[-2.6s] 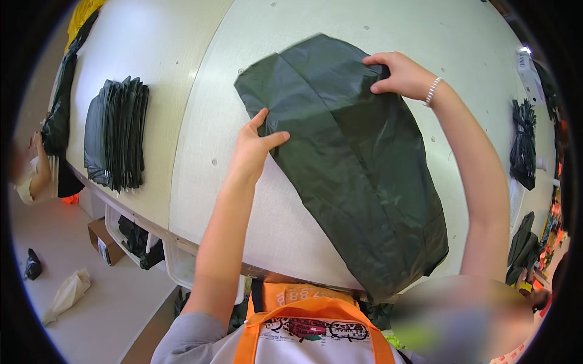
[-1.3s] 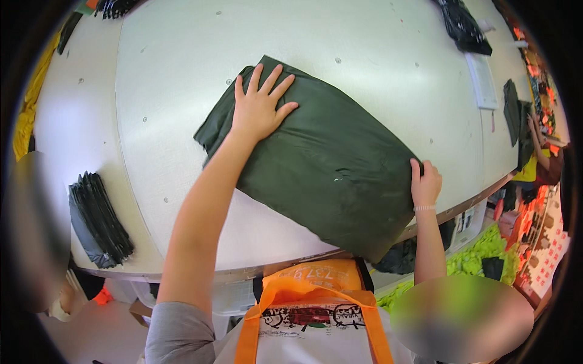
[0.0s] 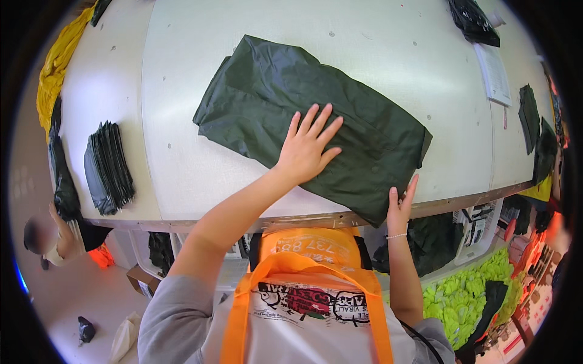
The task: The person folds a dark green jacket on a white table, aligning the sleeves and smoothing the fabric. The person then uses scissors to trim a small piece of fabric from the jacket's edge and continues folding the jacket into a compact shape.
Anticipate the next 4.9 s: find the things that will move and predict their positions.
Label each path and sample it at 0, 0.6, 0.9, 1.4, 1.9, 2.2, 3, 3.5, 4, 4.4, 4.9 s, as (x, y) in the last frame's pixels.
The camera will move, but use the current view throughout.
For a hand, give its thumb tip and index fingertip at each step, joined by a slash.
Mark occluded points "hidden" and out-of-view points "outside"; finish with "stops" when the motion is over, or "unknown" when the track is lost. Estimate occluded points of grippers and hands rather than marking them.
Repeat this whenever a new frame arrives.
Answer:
dark green jacket: (314, 127) (308, 145) (307, 141) (322, 146) (320, 168) (317, 161) (308, 170) (305, 181) (302, 174) (303, 179) (298, 181)
left hand: (336, 151)/(340, 121) (325, 163)/(327, 133) (310, 150)/(318, 140) (309, 155)/(316, 148) (293, 203)/(282, 196) (253, 142)/(254, 136) (286, 227)/(287, 219) (326, 197)/(309, 156) (328, 204)/(311, 159) (334, 207)/(313, 164) (270, 206)/(236, 205)
right hand: (393, 188)/(414, 174) (277, 90)/(303, 92) (327, 100)/(346, 59) (358, 150)/(367, 138) (355, 165)/(366, 156) (349, 101)/(348, 106) (383, 186)/(371, 181) (355, 183)/(366, 158) (348, 206)/(334, 209) (338, 180)/(363, 155) (333, 173)/(347, 153)

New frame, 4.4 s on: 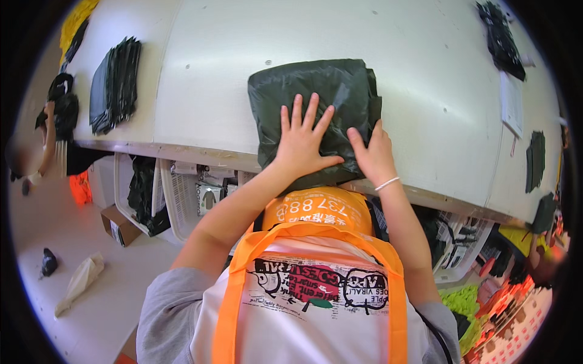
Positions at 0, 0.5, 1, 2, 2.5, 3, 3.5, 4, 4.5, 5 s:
dark green jacket: (316, 123) (309, 126) (292, 143) (218, 86) (264, 66) (344, 150) (276, 134) (279, 111) (280, 128) (278, 119)
dark green packaging bag with printed front: (101, 91) (101, 91) (101, 91) (91, 99) (166, 59) (275, 76) (256, 57) (297, 45) (299, 54) (271, 49)
left hand: (340, 160)/(332, 108) (274, 143)/(238, 136) (281, 190)/(252, 185) (113, 85)/(102, 88) (203, 95)/(199, 83) (285, 107)/(286, 102) (252, 94)/(256, 93) (255, 77)/(250, 78) (256, 78)/(248, 84) (240, 77)/(236, 90)
right hand: (352, 133)/(380, 121) (345, 129)/(364, 115) (318, 151)/(351, 115) (230, 106)/(234, 96) (261, 91)/(273, 64) (330, 188)/(352, 165) (281, 151)/(287, 123) (281, 132)/(305, 114) (290, 174)/(292, 143) (287, 133)/(299, 114)

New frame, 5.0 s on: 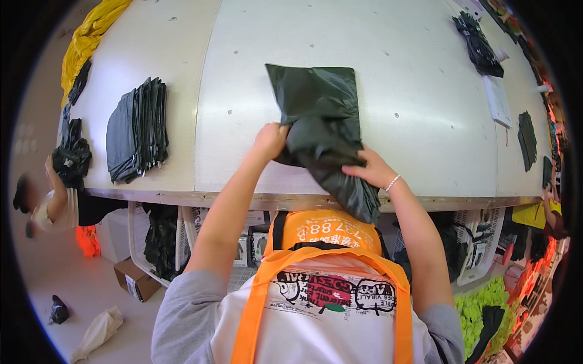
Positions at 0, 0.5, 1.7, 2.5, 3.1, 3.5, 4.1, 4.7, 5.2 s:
dark green jacket: (332, 159) (332, 141) (364, 149) (329, 136) (328, 140) (332, 142) (333, 154) (335, 146) (359, 126)
dark green packaging bag with printed front: (316, 96) (319, 84) (391, 93) (337, 89) (335, 89) (342, 90) (348, 103) (350, 95) (369, 94)
left hand: (289, 123)/(281, 136) (287, 121)/(277, 126) (338, 155)/(357, 125) (324, 155)/(327, 143) (326, 158)/(328, 148) (323, 158)/(325, 150) (336, 158)/(341, 154) (339, 154)/(348, 153) (353, 160)/(355, 159)
right hand: (345, 170)/(347, 154) (342, 154)/(348, 134) (386, 120)/(389, 113) (353, 108)/(357, 106) (345, 114)/(348, 113) (361, 130)/(351, 129) (336, 101)/(341, 85) (334, 103)/(340, 92) (376, 155)/(369, 148)

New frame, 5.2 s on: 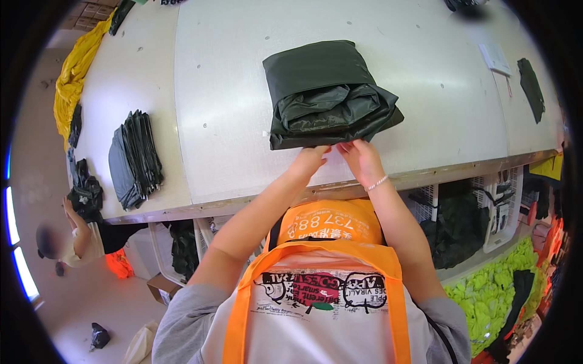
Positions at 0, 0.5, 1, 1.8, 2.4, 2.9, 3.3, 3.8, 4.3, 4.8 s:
dark green jacket: (330, 109) (341, 96) (344, 100) (361, 101) (369, 140) (369, 122) (379, 126) (383, 128) (377, 148) (379, 117)
dark green packaging bag with printed front: (321, 75) (326, 71) (331, 77) (335, 80) (331, 107) (336, 106) (344, 110) (353, 109) (340, 139) (337, 123)
left hand: (329, 146)/(334, 144) (333, 123)/(366, 102) (348, 130)/(382, 116) (344, 115)/(386, 106) (357, 157)/(374, 144) (365, 129)/(382, 117) (377, 135)/(385, 106) (362, 160)/(367, 145) (351, 198)/(351, 187) (379, 153)/(383, 145)
right hand: (354, 135)/(347, 129) (346, 133)/(340, 119) (355, 140)/(348, 131) (365, 126)/(366, 123) (386, 158)/(394, 155) (339, 176)/(338, 174) (362, 169)/(363, 167) (377, 172)/(377, 171) (365, 201)/(364, 200) (388, 159)/(392, 155)

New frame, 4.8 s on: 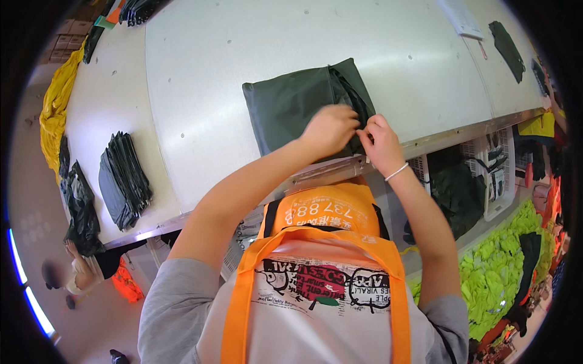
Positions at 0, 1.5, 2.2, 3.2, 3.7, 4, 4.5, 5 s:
dark green packaging bag with printed front: (305, 109) (296, 129) (287, 125) (291, 135) (298, 134) (300, 135) (298, 133) (296, 109)
left hand: (353, 131)/(355, 123) (329, 96)/(318, 83) (346, 131)/(337, 109) (304, 97)/(298, 81) (304, 87)/(299, 83) (303, 78)/(301, 85) (315, 81)/(298, 84) (335, 79)/(308, 68)
right hand: (364, 136)/(367, 132) (364, 132)/(367, 128) (348, 129)/(352, 129) (315, 105)/(313, 97) (310, 77)/(309, 76) (311, 79)/(311, 79) (341, 146)/(341, 145) (367, 145)/(359, 141)

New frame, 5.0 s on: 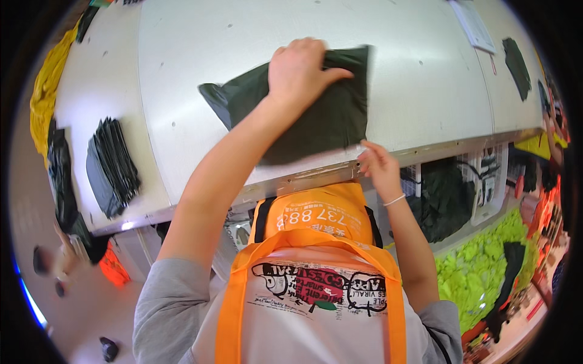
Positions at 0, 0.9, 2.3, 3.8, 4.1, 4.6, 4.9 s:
dark green packaging bag with printed front: (301, 107) (286, 191) hidden hidden hidden hidden hidden
dark green jacket: hidden hidden (449, 195) (512, 250) (510, 265) (521, 250) (524, 240)
left hand: (347, 81)/(319, 64) (291, 224)/(259, 236) (454, 128)/(461, 107) (492, 180)/(500, 149) (466, 247)/(470, 228) (533, 247)/(532, 249) (524, 242)/(536, 247)
right hand: (368, 150)/(360, 144) (313, 170)/(307, 137) (424, 182)/(422, 183) (520, 310)/(510, 305) (539, 306)/(546, 290) (527, 276)/(520, 228) (549, 218)/(548, 203)

